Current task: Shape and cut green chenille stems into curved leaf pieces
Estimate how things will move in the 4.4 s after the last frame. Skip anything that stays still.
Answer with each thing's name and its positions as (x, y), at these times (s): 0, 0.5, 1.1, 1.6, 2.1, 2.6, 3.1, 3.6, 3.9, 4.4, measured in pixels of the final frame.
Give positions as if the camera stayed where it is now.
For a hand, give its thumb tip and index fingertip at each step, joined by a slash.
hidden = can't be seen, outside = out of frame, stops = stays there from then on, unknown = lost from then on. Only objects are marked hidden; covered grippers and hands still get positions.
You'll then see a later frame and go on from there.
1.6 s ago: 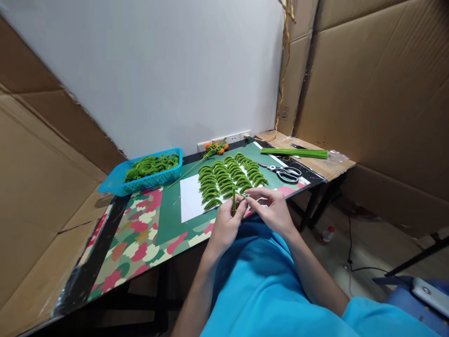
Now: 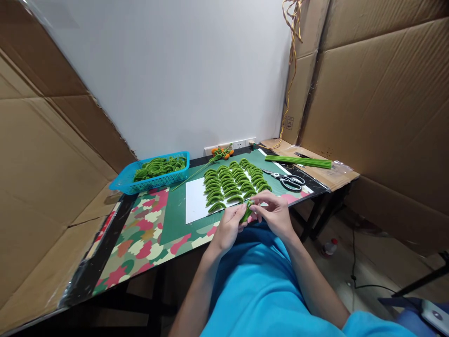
green chenille leaf piece: (246, 213) (248, 205) (243, 204) (244, 204) (241, 205) (242, 206) (242, 207) (241, 209) stops
left hand: (251, 202)/(253, 218) (253, 204)/(247, 218) (251, 203)/(248, 214) (252, 203)/(249, 214) (252, 201)/(248, 212) (253, 203)/(250, 214) (256, 204)/(250, 207) (255, 206)/(251, 214) (255, 210)/(250, 217) (255, 214)/(251, 219)
right hand: (250, 207)/(250, 198) (254, 201)/(250, 197) (251, 202)/(250, 204) (253, 202)/(253, 205) (253, 203)/(254, 207) (254, 203)/(254, 205) (257, 204)/(257, 204) (258, 208)/(253, 211) (260, 210)/(253, 216) (259, 211)/(252, 218)

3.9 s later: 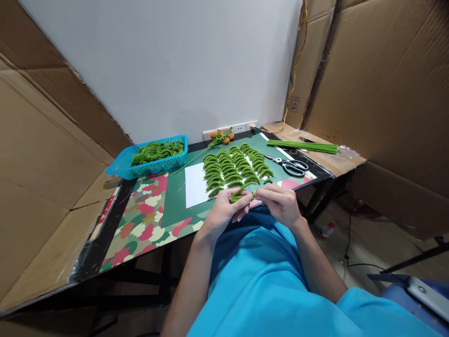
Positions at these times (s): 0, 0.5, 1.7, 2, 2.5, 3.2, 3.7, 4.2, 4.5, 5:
right hand: (260, 195)/(252, 201) (258, 195)/(251, 202) (255, 196)/(253, 202) (254, 198)/(254, 205) (255, 195)/(245, 193) (254, 198)/(251, 188) (256, 198)/(252, 189) (259, 199)/(253, 191) (259, 197)/(253, 191) (259, 197)/(251, 194)

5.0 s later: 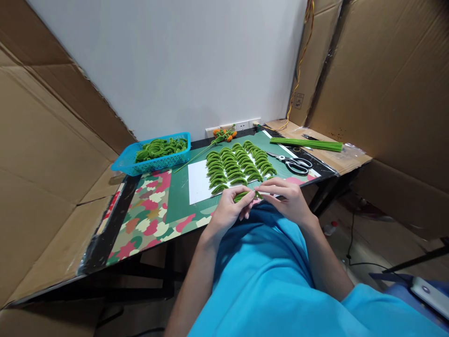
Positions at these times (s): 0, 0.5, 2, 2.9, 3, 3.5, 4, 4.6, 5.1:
green chenille leaf piece: (241, 197) (242, 197) (240, 195) (240, 196) (238, 198) (255, 196) (244, 198) (260, 202) (258, 205)
left hand: (259, 191)/(256, 201) (261, 194)/(259, 198) (255, 192)/(255, 195) (254, 191)/(252, 191) (254, 191)/(252, 194) (256, 197)/(255, 206) (255, 197)/(257, 196) (257, 206)/(265, 203) (258, 209)/(261, 219)
right hand: (262, 194)/(254, 191) (263, 194)/(254, 193) (255, 186)/(258, 194) (255, 188)/(253, 188) (256, 189)/(252, 189) (258, 191)/(256, 195) (259, 189)/(256, 192) (258, 196)/(259, 202) (261, 199)/(260, 205)

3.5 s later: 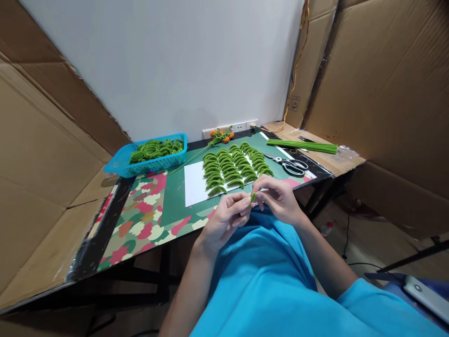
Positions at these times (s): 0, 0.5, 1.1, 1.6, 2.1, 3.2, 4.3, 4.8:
green chenille leaf piece: (252, 198) (241, 201) (257, 204) (255, 207) (243, 207) (244, 187) (243, 189) (232, 195)
left hand: (253, 199)/(253, 209) (252, 199)/(254, 198) (254, 208)/(262, 206) (255, 211)/(258, 221) (250, 206)/(254, 209) (245, 193)/(251, 192) (243, 199)/(248, 197) (246, 188)/(245, 201)
right hand: (255, 194)/(253, 198) (256, 191)/(253, 194) (255, 198)/(256, 204) (258, 202)/(257, 207) (256, 197)/(250, 198) (245, 178)/(257, 196) (242, 185)/(260, 197) (246, 191)/(246, 197)

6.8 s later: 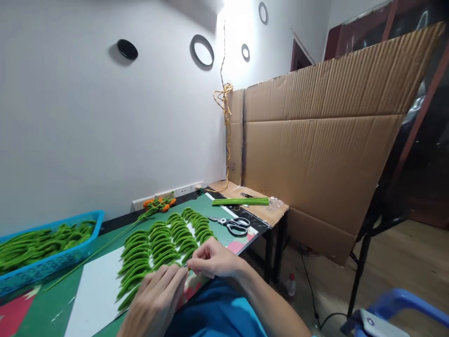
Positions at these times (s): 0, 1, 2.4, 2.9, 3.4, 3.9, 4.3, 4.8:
green chenille leaf piece: hidden (177, 286) (165, 294) (164, 304) stops
left hand: (184, 280)/(191, 277) (192, 281)/(192, 274) (183, 282)/(183, 286) (179, 287)/(185, 287) (180, 285)/(184, 289) (179, 286)/(182, 291) (180, 286)/(184, 285) (181, 286)/(186, 287)
right hand: (181, 270)/(198, 275) (187, 265)/(202, 275) (218, 309)/(220, 279) (200, 281)/(190, 268) unknown

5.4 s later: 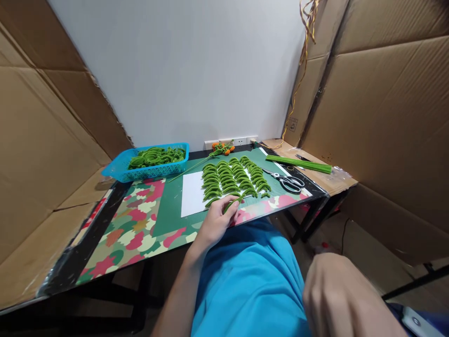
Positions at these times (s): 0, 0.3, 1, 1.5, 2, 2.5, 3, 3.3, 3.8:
green chenille leaf piece: (231, 204) (230, 205) (230, 208) (231, 209) (233, 210) (233, 213) (232, 214) (233, 214) (238, 215)
left hand: (242, 201)/(242, 205) (241, 201)/(243, 204) (243, 203)/(243, 208) (245, 205)/(243, 214) (248, 208)/(244, 219) (249, 209)/(248, 214) (248, 210)/(245, 218) (249, 212)/(248, 218) (251, 214)/(252, 215)
right hand: (291, 319)/(267, 299) (284, 161)/(307, 138) (264, 188)/(259, 191) (247, 203)/(245, 205) (248, 204)/(246, 207) (247, 206)/(246, 210) (248, 208)/(245, 215) (248, 210)/(247, 218) (250, 208)/(251, 218)

